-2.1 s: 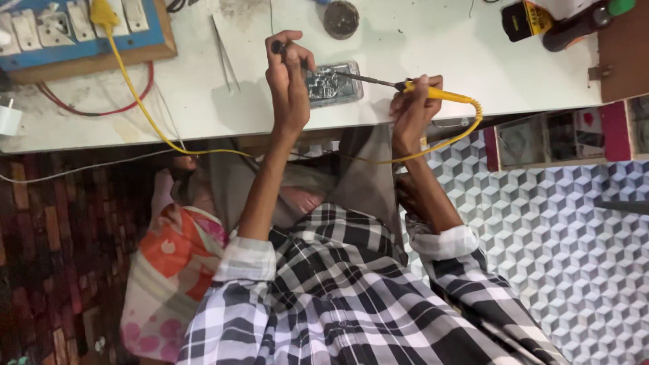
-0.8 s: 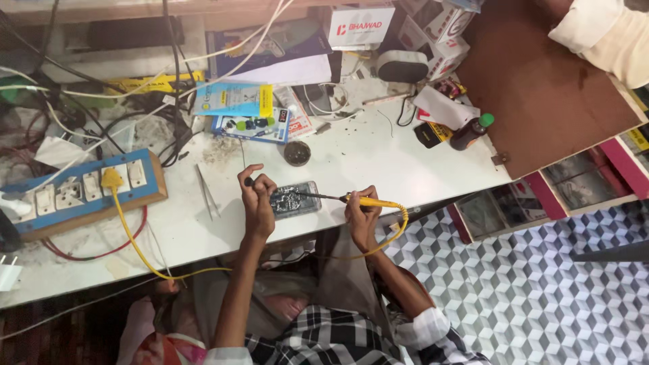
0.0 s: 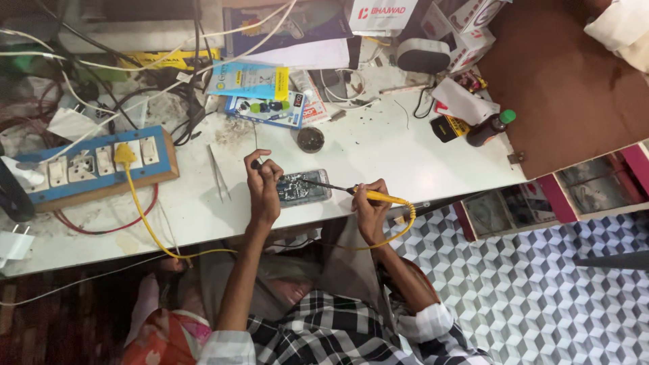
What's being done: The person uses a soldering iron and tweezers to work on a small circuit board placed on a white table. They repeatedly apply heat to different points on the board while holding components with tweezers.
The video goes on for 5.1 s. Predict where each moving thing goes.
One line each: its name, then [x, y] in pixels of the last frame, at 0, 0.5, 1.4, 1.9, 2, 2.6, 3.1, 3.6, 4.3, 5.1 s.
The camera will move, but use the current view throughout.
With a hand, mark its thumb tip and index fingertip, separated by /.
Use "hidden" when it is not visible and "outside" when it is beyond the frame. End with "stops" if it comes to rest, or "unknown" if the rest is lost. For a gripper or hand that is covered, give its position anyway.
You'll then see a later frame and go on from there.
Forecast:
yellow soldering iron: [360, 192] [356, 193] [350, 195] [371, 179] [371, 171] [353, 176] [353, 178] [372, 154] [358, 159] [358, 165]
left hand: [265, 165]/[268, 154] [262, 155]/[264, 145] [269, 160]/[278, 158] [266, 165]/[275, 164] [266, 165]/[276, 165] [261, 163]/[270, 161] [261, 162]/[272, 163] [263, 162]/[272, 159] [317, 152]/[295, 140] [314, 163]/[291, 142]
right hand: [361, 185]/[364, 193] [357, 185]/[361, 192] [352, 189]/[356, 194] [373, 182]/[377, 180] [370, 181]/[380, 175] [349, 182]/[354, 177] [353, 180]/[360, 175] [377, 158]/[381, 157] [361, 162]/[367, 160] [362, 170]/[370, 165]

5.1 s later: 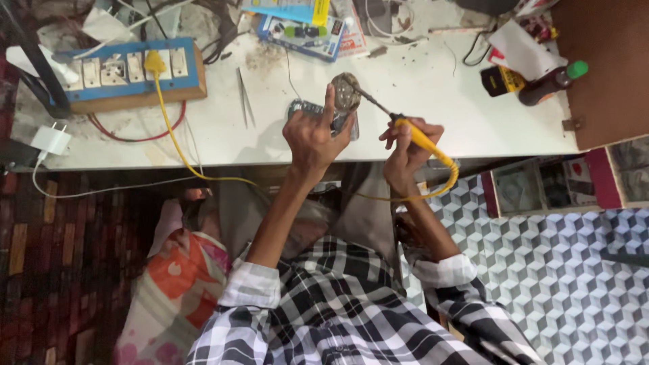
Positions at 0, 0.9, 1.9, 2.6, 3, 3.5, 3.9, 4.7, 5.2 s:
yellow soldering iron: [401, 123] [419, 130] [432, 128] [412, 126] [402, 127] [407, 138] [400, 134] stops
black and green screwdriver: hidden hidden [302, 189] [282, 116] [286, 99] [286, 112] [292, 108] [299, 110] [297, 107]
small circuit board: [309, 111] [325, 124] [329, 128] stops
left hand: [352, 113]/[333, 84] [328, 145]/[313, 102] [306, 167]/[308, 151] [287, 111]/[295, 104] [292, 100]/[301, 97] [289, 108]/[299, 100] [298, 108]/[307, 106] stops
right hand: [405, 129]/[414, 125] [424, 132]/[431, 131] [440, 126]/[444, 124] [414, 128]/[418, 122] [406, 132]/[411, 127] [421, 131]/[418, 136] [412, 127]/[414, 135] [420, 123]/[416, 130] [417, 124]/[414, 133]

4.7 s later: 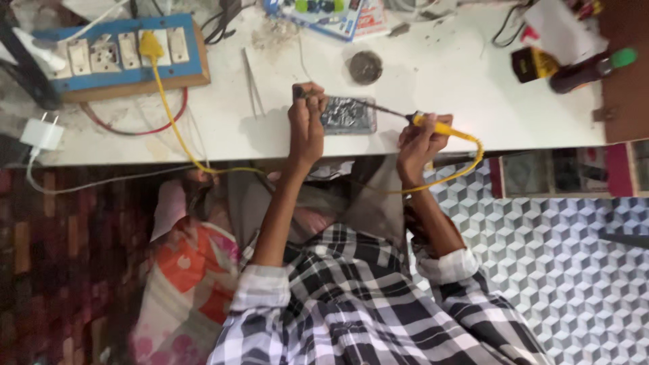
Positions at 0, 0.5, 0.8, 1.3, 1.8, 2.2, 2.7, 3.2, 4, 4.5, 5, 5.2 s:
yellow soldering iron: [419, 120] [417, 124] [417, 119] [414, 119] [416, 114] [416, 118] [415, 114] [416, 108] [411, 106] [414, 116] stops
black and green screwdriver: [306, 95] [304, 93] [304, 91] [305, 91] [305, 89] [305, 92] [307, 90] [307, 92] [311, 88] [307, 101] [312, 110] [309, 108]
left hand: [312, 94]/[320, 92] [307, 92]/[319, 89] [309, 93]/[320, 89] [311, 95]/[322, 91] [310, 95]/[321, 90] [311, 92]/[322, 90] [313, 94]/[323, 91] [314, 96]/[324, 95] [319, 92]/[326, 93] [316, 98]/[324, 101] [321, 109]/[327, 110] [320, 109]/[326, 110]
right hand: [434, 114]/[428, 121] [431, 115]/[427, 125] [431, 113]/[427, 121] [427, 113]/[425, 123] [429, 107]/[426, 119] [429, 109]/[424, 119] [425, 108]/[422, 118] [428, 102]/[426, 112] [422, 99]/[420, 110] [421, 104]/[419, 115] [417, 113]/[420, 123] [417, 113]/[419, 123]

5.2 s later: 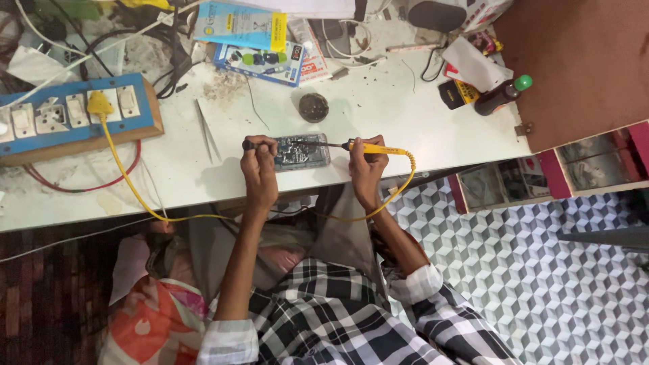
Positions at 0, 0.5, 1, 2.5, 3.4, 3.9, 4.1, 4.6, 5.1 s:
black and green screwdriver: [255, 146] [259, 150] [257, 147] [248, 142] [227, 147] [232, 136] [228, 135] [231, 140] [234, 142]
small circuit board: [294, 151] [294, 151] [294, 151] [281, 144] [277, 148] stops
left hand: [264, 145]/[272, 145] [268, 148]/[277, 148] [264, 145]/[273, 145] [269, 144]/[240, 130] [239, 148]/[242, 147] [235, 133]/[242, 120] [233, 139]/[241, 123] [240, 141]/[247, 129] [244, 138]/[247, 130]
right hand: [358, 138]/[362, 147] [368, 138]/[368, 147] [378, 134]/[375, 142] [367, 142]/[368, 152] [369, 142]/[366, 151] [364, 144]/[367, 153] [362, 146]/[364, 154] [361, 150]/[362, 146] [367, 142]/[360, 146]

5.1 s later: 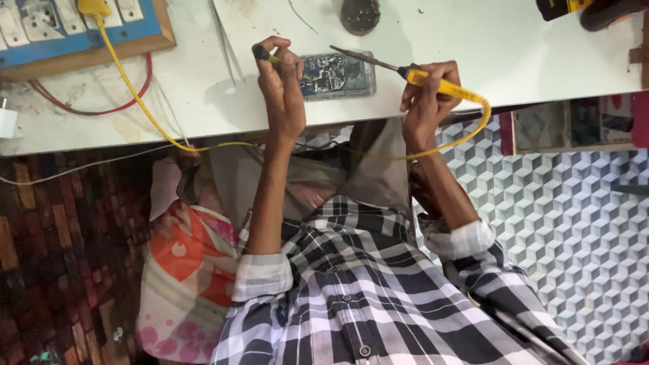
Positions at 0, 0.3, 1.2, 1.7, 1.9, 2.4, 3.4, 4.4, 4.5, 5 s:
yellow soldering iron: [415, 76] [418, 80] [407, 85] [407, 88] [406, 85] [406, 86] [401, 86] [409, 85] stops
left hand: [286, 54]/[288, 44] [286, 52]/[288, 41] [284, 52]/[286, 39] [287, 53]/[287, 42] [287, 52]/[288, 52] [285, 55]/[290, 53] [286, 57]/[286, 44] [289, 59]/[290, 72] [289, 58]/[291, 71] [290, 59]/[284, 76]
right hand: [440, 67]/[426, 73] [442, 57]/[434, 78] [431, 70]/[421, 84] [428, 72]/[423, 88] [428, 70]/[420, 83] [428, 70]/[421, 87] [420, 70]/[417, 85] [431, 70]/[424, 84] stops

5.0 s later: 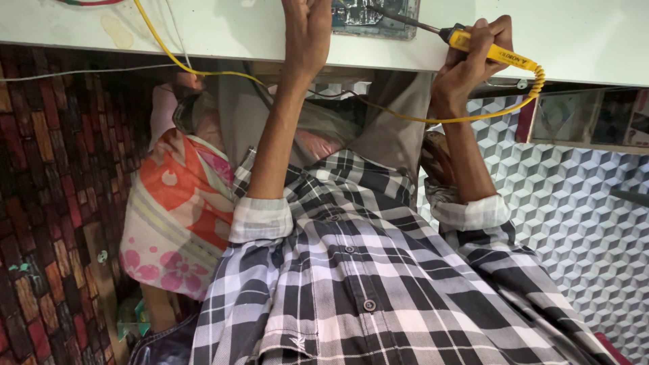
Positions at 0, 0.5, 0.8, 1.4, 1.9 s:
yellow soldering iron: [459, 40] [461, 35] [461, 31] [486, 21] [483, 29]
left hand: outside/[317, 10] outside/[318, 13] outside/[323, 6] outside/[315, 10] outside
right hand: [482, 26]/[475, 41] [489, 17]/[480, 37] [490, 11]/[483, 35] [520, 20]/[490, 22] [510, 17]/[487, 25]

